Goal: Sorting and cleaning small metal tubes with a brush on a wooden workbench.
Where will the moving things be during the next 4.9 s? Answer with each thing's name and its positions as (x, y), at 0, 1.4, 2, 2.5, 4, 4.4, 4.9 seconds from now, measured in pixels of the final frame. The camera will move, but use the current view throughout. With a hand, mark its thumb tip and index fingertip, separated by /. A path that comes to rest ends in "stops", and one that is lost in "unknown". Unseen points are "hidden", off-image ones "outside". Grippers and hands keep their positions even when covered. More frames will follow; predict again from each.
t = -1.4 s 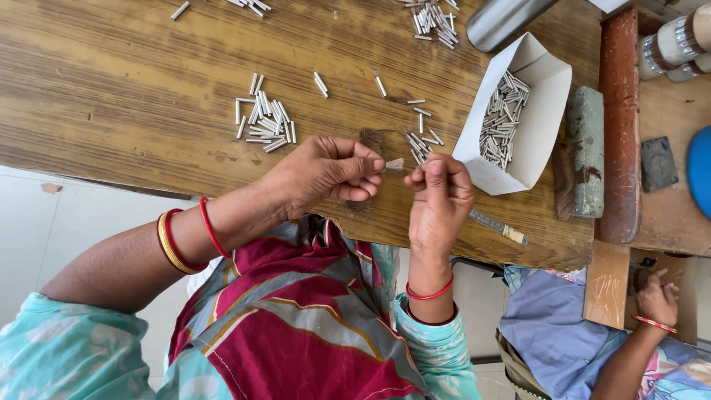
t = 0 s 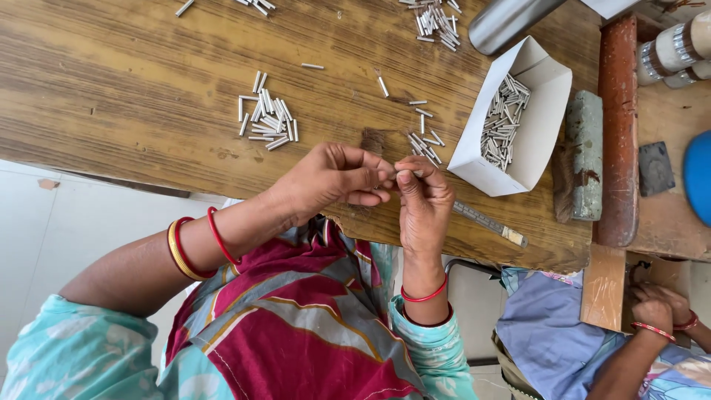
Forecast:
small tuft of brown brush bristles: (393, 173) (384, 173) (384, 171) (379, 166) hidden hidden hidden
left hand: (379, 173)/(390, 175) (367, 187)/(396, 139) (372, 183)/(397, 138) (369, 171)/(389, 129) (341, 145)/(363, 109) (349, 142)/(380, 102) (333, 120)/(361, 90)
right hand: (405, 175)/(406, 170) (391, 174)/(392, 167) (398, 174)/(402, 158) (396, 175)/(394, 161) (456, 169)/(434, 121) (471, 183)/(441, 128) (462, 161)/(429, 111)

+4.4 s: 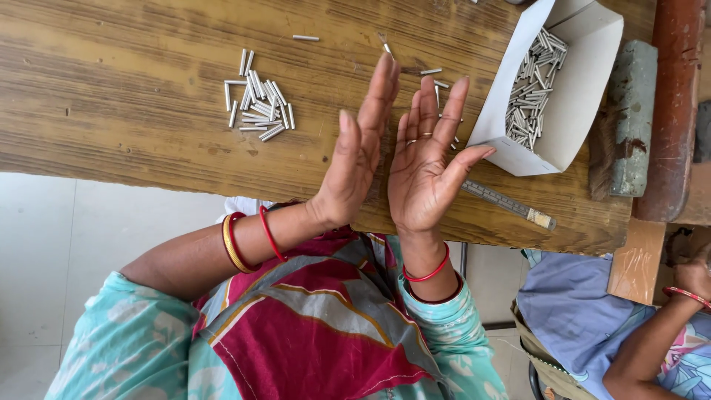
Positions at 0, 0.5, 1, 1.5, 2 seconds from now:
left hand: (344, 115)/(384, 60) (328, 88)/(363, 46) (368, 138)/(378, 129) (370, 149)/(372, 136) (377, 135)/(379, 118)
right hand: (494, 154)/(460, 87) (484, 128)/(445, 67) (389, 143)/(392, 117) (383, 145)/(388, 129) (384, 143)/(389, 129)

